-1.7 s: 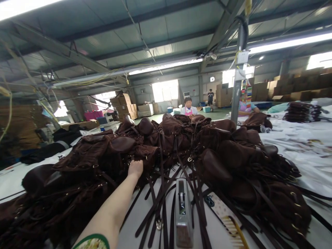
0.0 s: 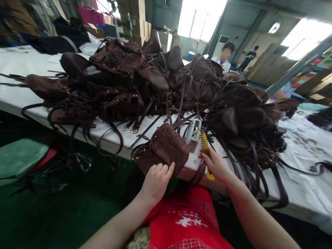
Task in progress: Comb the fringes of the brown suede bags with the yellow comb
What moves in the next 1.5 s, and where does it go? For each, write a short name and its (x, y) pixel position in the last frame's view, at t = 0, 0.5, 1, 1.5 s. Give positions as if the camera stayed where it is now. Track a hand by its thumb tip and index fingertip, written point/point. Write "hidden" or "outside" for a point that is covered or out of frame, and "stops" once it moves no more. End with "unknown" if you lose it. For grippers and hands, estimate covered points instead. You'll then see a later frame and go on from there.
brown suede fringed bag: (163, 152) (146, 173) (148, 176) (145, 179)
yellow comb: (206, 151) (163, 156) (171, 143) (164, 166)
left hand: (164, 173)/(173, 163) (149, 199)/(159, 186) (145, 209)/(154, 194) (144, 212)/(152, 195)
right hand: (203, 154)/(202, 157) (171, 163)/(167, 158) (176, 147)/(176, 148) (178, 172)/(169, 163)

